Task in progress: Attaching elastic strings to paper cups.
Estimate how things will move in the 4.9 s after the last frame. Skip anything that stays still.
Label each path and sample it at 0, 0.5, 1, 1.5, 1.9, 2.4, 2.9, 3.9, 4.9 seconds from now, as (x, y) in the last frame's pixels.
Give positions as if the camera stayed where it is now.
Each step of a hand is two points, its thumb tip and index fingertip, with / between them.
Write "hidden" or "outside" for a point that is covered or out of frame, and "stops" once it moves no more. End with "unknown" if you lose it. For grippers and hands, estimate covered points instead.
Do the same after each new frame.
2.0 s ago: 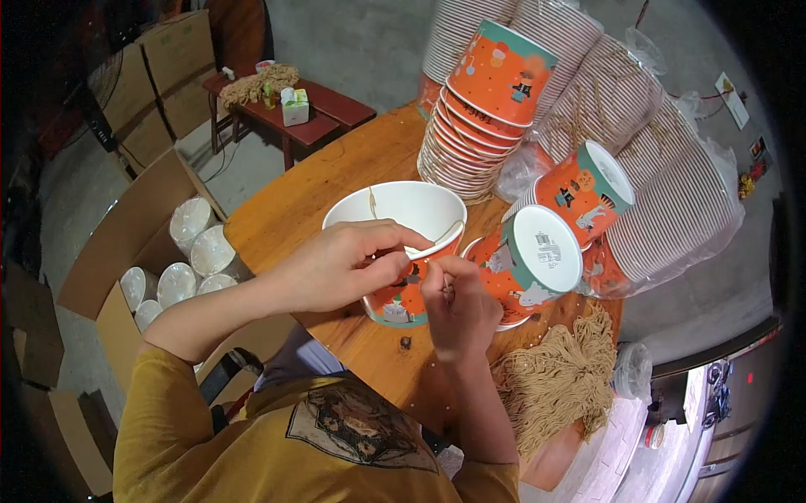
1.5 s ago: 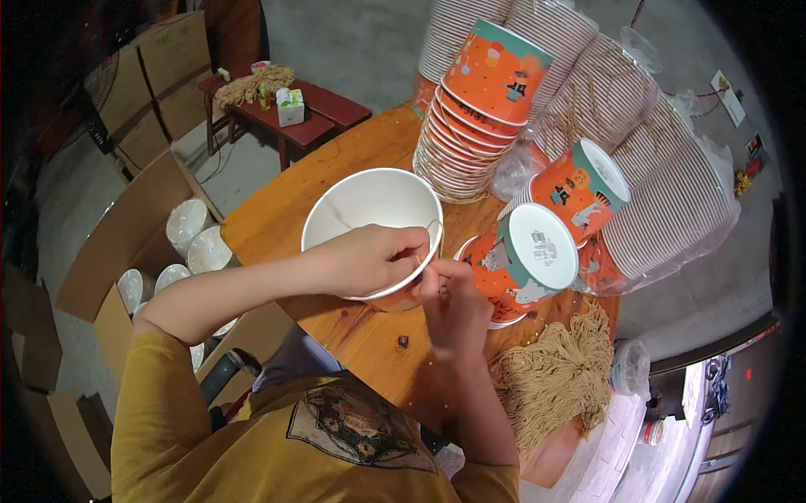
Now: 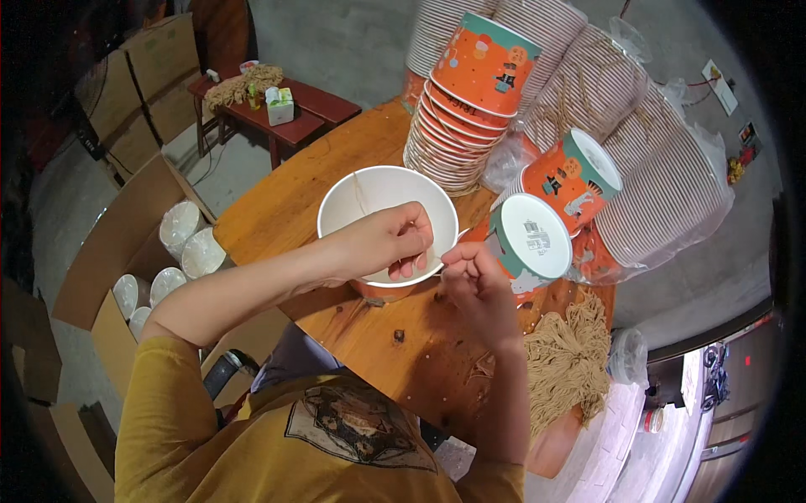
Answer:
left hand: (433, 237)/(427, 245) (442, 266)/(445, 267) (441, 280)/(443, 287) (438, 275)/(438, 282) (435, 274)/(440, 274) (430, 271)/(435, 267) (424, 266)/(436, 268) (419, 285)/(440, 259) (418, 287)/(436, 270)
right hand: (447, 270)/(448, 266) (449, 264)/(446, 255) (448, 247)/(453, 243) (450, 281)/(456, 276) (435, 288)/(441, 280) (438, 281)/(442, 280) (433, 284)/(435, 274) (442, 280)/(442, 268) (435, 287)/(441, 288)

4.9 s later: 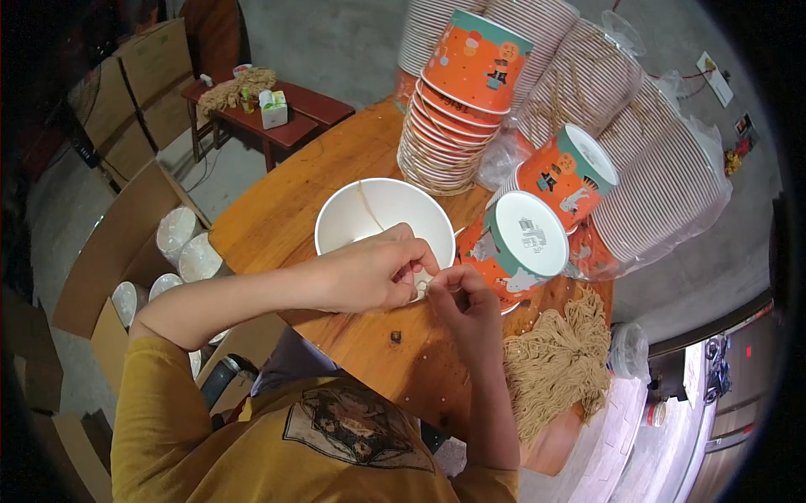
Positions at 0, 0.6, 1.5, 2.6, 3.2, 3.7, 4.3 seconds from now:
left hand: (411, 287)/(429, 269) (409, 278)/(406, 276) (418, 275)/(419, 268) (416, 279)/(412, 277) (416, 276)/(419, 262) (406, 270)/(413, 259) (404, 276)/(399, 270)

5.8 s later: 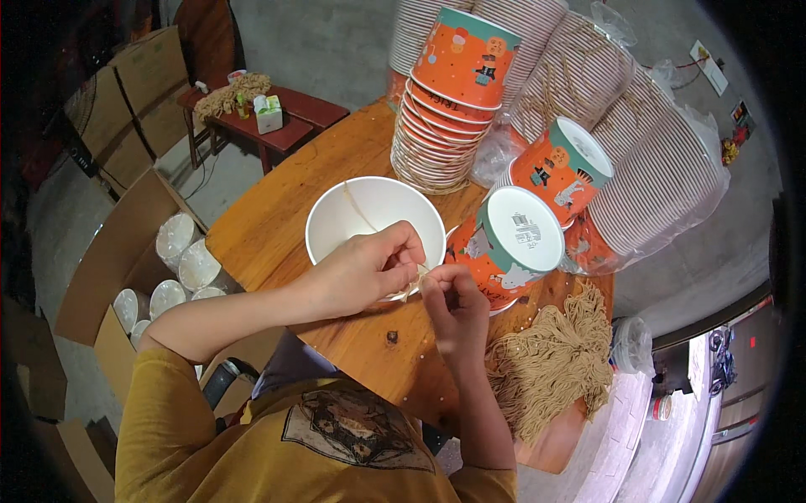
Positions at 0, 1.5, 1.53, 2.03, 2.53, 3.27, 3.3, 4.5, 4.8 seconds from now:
left hand: (412, 272)/(409, 264) (414, 288)/(412, 273) (414, 288)/(412, 273) (415, 283)/(405, 275) (411, 280)/(403, 271) (419, 280)/(418, 250) (418, 281)/(418, 250) (412, 281)/(415, 256) (413, 284)/(420, 257)

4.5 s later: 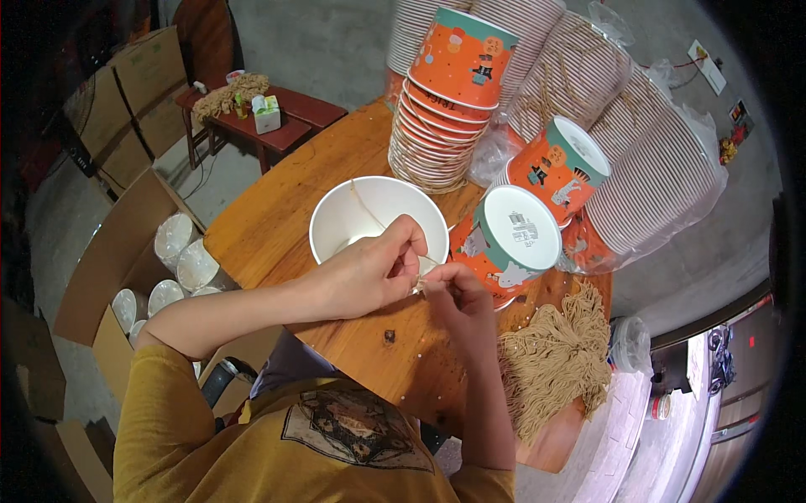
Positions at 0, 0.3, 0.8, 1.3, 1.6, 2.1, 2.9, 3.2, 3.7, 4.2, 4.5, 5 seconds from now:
orange paper cup with white interior: (379, 236) (379, 236) (378, 236) (378, 235) (379, 236) (378, 235) (386, 236) (391, 242) (396, 239) (388, 233) (319, 228) (468, 13)
tan elastic string: (421, 257) (419, 255) (417, 253) (418, 252) (420, 252) (418, 253) (415, 250) (394, 230) (402, 231) (405, 219) (343, 200) hidden
left hand: (409, 279)/(412, 254) (410, 283)/(417, 255) (403, 283)/(402, 275) (406, 279)/(398, 276) (406, 279)/(400, 276) (403, 277)/(397, 273) (345, 288)/(357, 279) (343, 274)/(345, 266) (358, 277)/(350, 269) (352, 289)/(347, 274) (281, 204)/(284, 180) (223, 225)/(225, 212)
right hand: (430, 281)/(428, 285) (426, 281)/(429, 286) (431, 280)/(433, 284) (438, 282)/(440, 285) (436, 287)/(441, 279) (423, 295)/(435, 285) (429, 276)/(431, 265) (390, 249)/(396, 247) (417, 230)/(419, 233) (407, 240)/(409, 231) (362, 246)/(371, 235) (510, 50)/(503, 59)

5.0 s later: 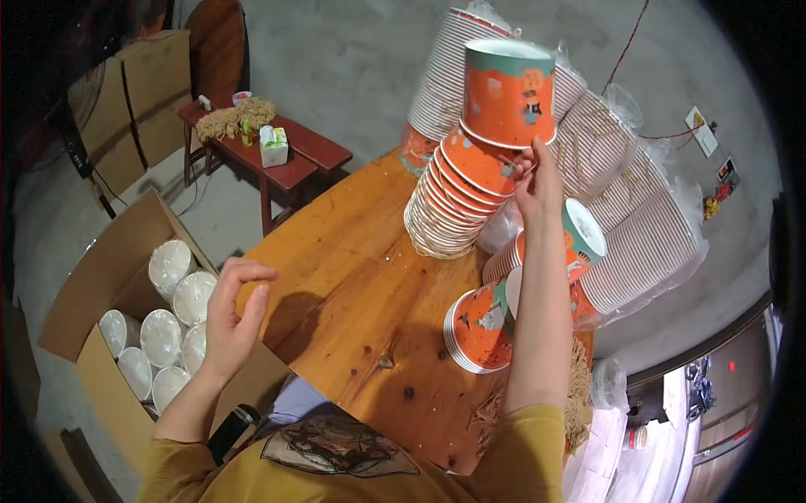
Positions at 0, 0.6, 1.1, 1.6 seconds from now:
orange paper cup with white interior: (509, 94) (492, 133) stops
orange paper cup with teal base: (489, 323) (503, 323) (517, 331) (530, 329)
left hand: (264, 291)/(267, 277) (396, 333)/(396, 324) (451, 315)/(456, 317) (457, 303)/(450, 293)
right hand: (539, 136)/(532, 144) (521, 275)/(530, 265) (529, 317)/(535, 312) (554, 309)/(557, 309)

